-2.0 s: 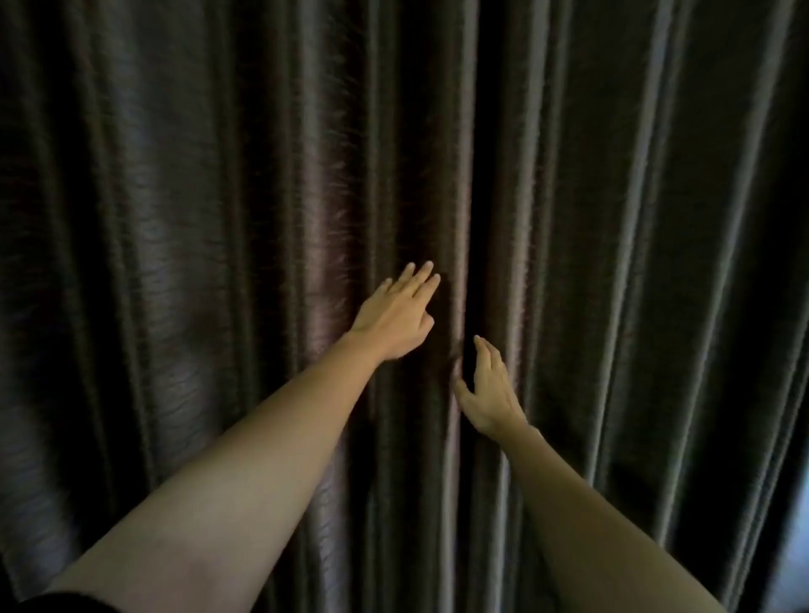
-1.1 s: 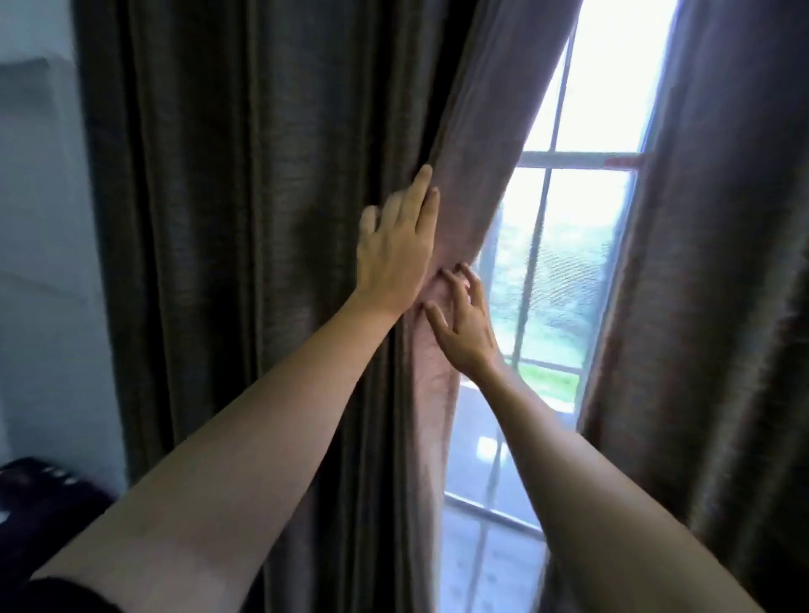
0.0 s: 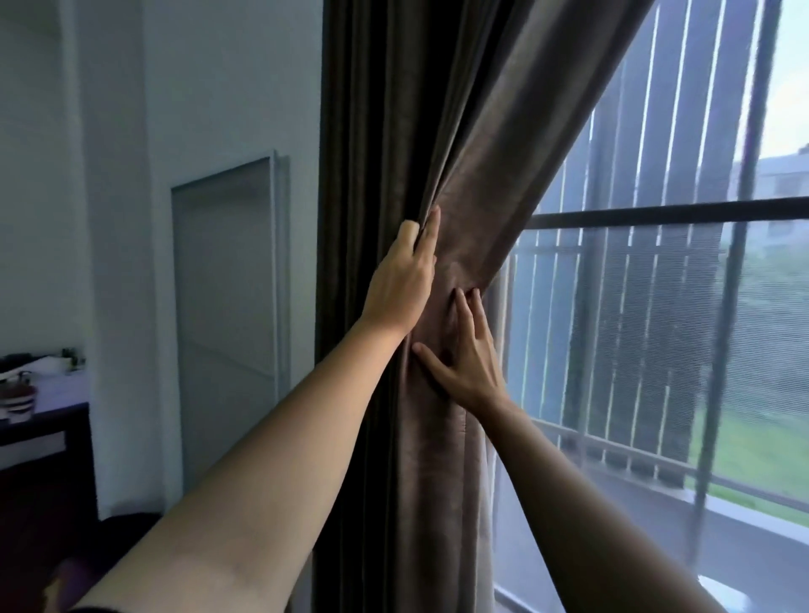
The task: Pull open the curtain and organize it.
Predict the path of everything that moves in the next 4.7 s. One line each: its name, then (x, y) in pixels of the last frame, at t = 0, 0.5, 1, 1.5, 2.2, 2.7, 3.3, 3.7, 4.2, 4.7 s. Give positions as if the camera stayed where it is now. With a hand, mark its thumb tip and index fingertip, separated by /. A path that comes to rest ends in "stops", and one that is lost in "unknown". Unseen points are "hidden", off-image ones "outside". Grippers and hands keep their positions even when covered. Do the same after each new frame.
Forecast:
brown curtain panel: (417, 272) (384, 244) (379, 247) (345, 237) (357, 269) (422, 288) outside hidden hidden hidden
left hand: (428, 257)/(428, 212) (362, 249)/(356, 207) (367, 254)/(327, 196) (320, 241)/(305, 241) (335, 271)/(310, 243) (476, 275)/(422, 218) outside unknown
right hand: (413, 345)/(459, 286) (346, 323)/(386, 272) (356, 305)/(395, 257) (314, 288)/(346, 248) (340, 316)/(366, 267) (524, 339)/(560, 276) unknown

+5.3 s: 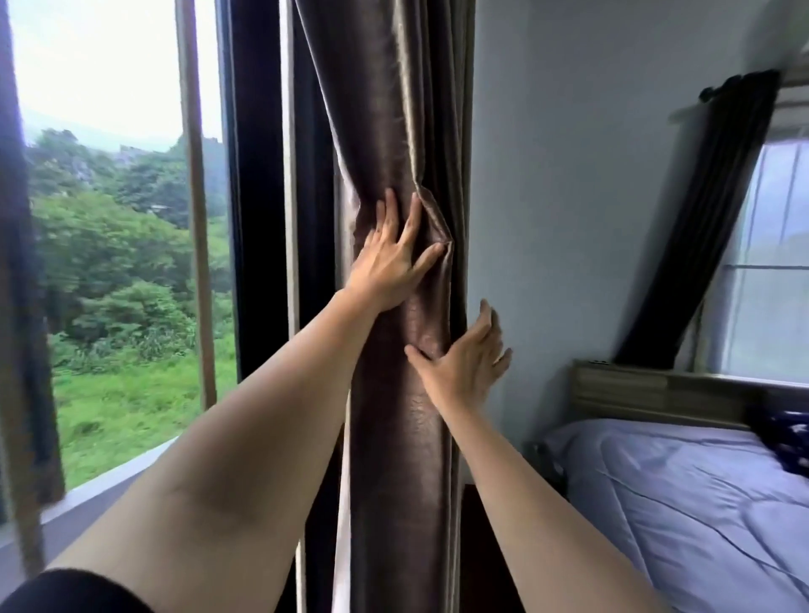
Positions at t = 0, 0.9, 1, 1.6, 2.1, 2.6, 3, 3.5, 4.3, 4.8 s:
brown curtain panel: (404, 316) (454, 285) (458, 285) (554, 304) (596, 327) (703, 383) (586, 376) (561, 365) (521, 388) (488, 422)
left hand: (441, 245)/(414, 193) (469, 244)/(453, 215) (468, 242)/(451, 215) (482, 268)/(442, 254) (484, 288)/(437, 271) (480, 349)/(475, 274) (413, 310)/(406, 257) (374, 322)/(361, 277) (394, 378)/(380, 379) (375, 490)/(357, 478)
right hand: (410, 344)/(487, 301) (454, 305)/(492, 271) (455, 303)/(491, 267) (501, 356)/(504, 297) (521, 327)/(489, 305) (531, 379)/(508, 356) (425, 381)/(389, 361) (412, 384)/(408, 346) (427, 511)/(401, 479) (420, 572)/(391, 541)

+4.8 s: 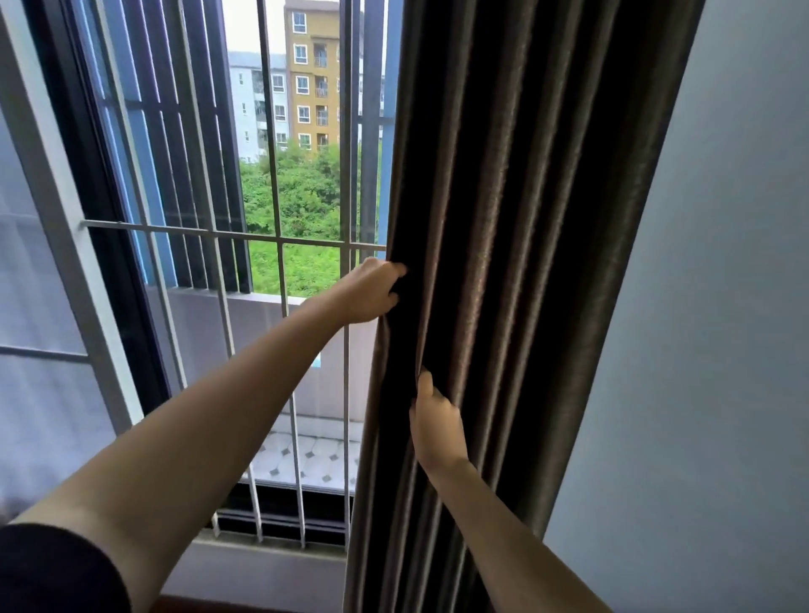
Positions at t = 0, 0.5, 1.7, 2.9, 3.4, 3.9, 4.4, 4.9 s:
brown curtain panel: (493, 303) (471, 316) (519, 333) (516, 343) (502, 335) (510, 342) (519, 352) (504, 356)
left hand: (389, 295)/(395, 286) (407, 301)/(395, 301) (427, 315)/(427, 310) (459, 323)/(448, 315) (462, 326)/(451, 312) (464, 329)/(428, 252) (499, 335)/(484, 297) (485, 345)/(479, 284)
right hand: (423, 403)/(421, 365) (391, 406)/(386, 364) (438, 419)/(423, 387) (449, 445)/(436, 459) (498, 377)/(495, 357) (463, 436)/(468, 387) (461, 446)/(443, 399) (535, 384)/(565, 329)

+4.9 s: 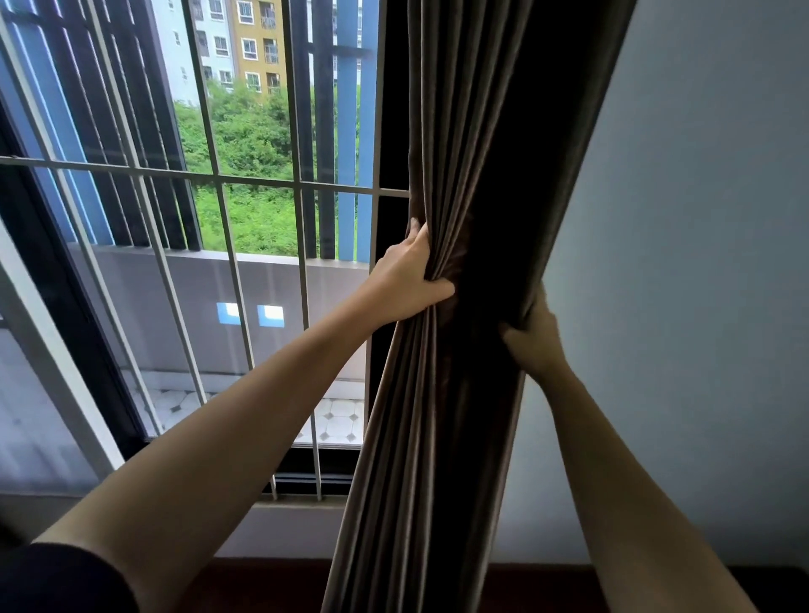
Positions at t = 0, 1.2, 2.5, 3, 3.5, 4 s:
brown curtain panel: (468, 297) (453, 255) (463, 261) (473, 275) (538, 306) (606, 300)
brown fabric curtain tieback: hidden (480, 370) (480, 370) (480, 370) (480, 370) (479, 413)
left hand: (447, 285)/(441, 221) (434, 286)/(448, 240) (446, 271)/(445, 262) (466, 280)/(467, 270) (455, 347)/(456, 345) (480, 379)/(471, 381)
right hand: (498, 324)/(528, 268) (484, 272)/(469, 262) (390, 323)/(431, 287) (424, 327)/(446, 294) (506, 345)/(515, 325) (575, 329)/(584, 311)

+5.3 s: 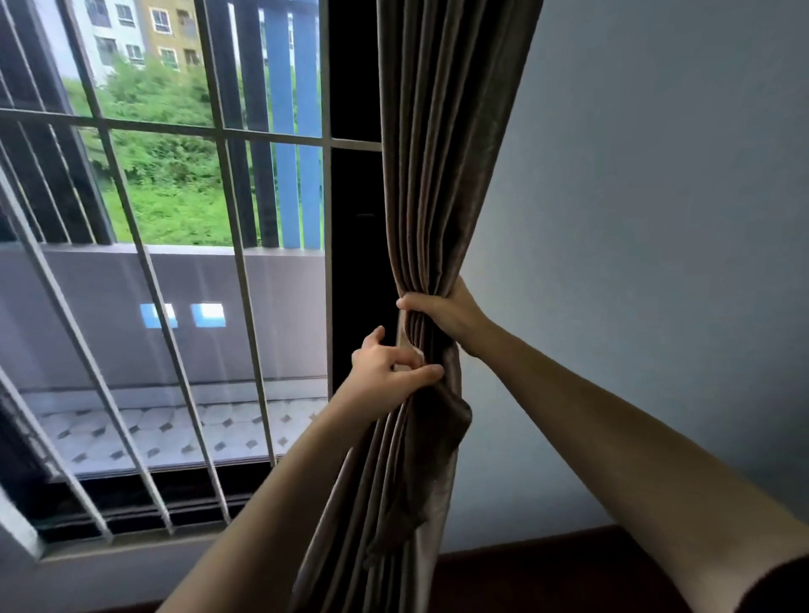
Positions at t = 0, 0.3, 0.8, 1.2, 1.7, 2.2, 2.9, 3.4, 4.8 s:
brown curtain panel: (426, 272) (427, 266) (435, 256) (435, 269) (443, 273) (437, 285) (450, 284) (437, 288) (439, 277)
brown fabric curtain tieback: (436, 436) (455, 445) (511, 462) (535, 421) (494, 363) (458, 383) (472, 369) (458, 369) (447, 354)
left hand: (446, 373)/(430, 390) (452, 362)/(457, 379) (472, 356)/(443, 350) (480, 317)/(396, 293) (472, 323)/(400, 306) (424, 350)/(425, 316) (438, 342)/(433, 339) (418, 342)/(403, 339) (403, 325)/(413, 313)
right hand: (392, 300)/(410, 268) (398, 280)/(409, 268) (404, 269)/(421, 257) (403, 249)/(419, 234) (477, 341)/(463, 325) (458, 353)/(445, 328) (434, 378)/(436, 326) (431, 379)/(436, 318) (430, 361)/(435, 314)

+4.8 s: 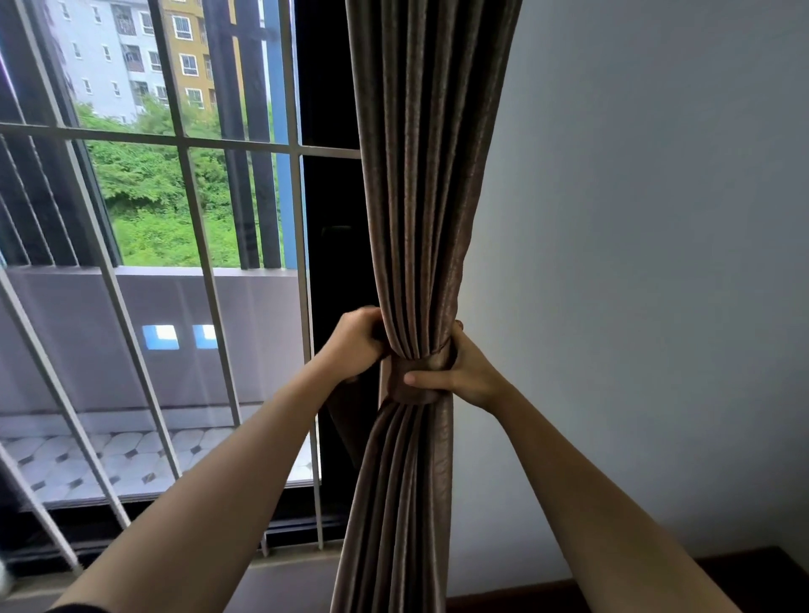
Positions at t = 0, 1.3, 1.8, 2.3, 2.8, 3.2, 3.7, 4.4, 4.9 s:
brown curtain panel: (417, 291) (417, 310) (405, 318) (407, 317) (406, 304) (406, 304) (413, 307) (383, 313) (389, 313)
brown fabric curtain tieback: (411, 373) (407, 372) (394, 377) (341, 411) (413, 419) (427, 365) (419, 364) (404, 371) (405, 373)
left hand: (381, 343)/(393, 330) (378, 349)/(371, 351) (369, 357)/(336, 358) (376, 383)/(342, 380) (404, 362)/(400, 377) (407, 376)/(399, 374) (446, 384)/(401, 349) (389, 380)/(360, 346) (394, 382)/(365, 349)
right hand: (407, 382)/(415, 330) (407, 385)/(418, 347) (393, 376)/(418, 344) (400, 374)/(429, 341) (414, 397)/(420, 374) (438, 373)/(428, 371) (448, 348)/(442, 347) (464, 353)/(450, 345) (459, 350)/(459, 340)

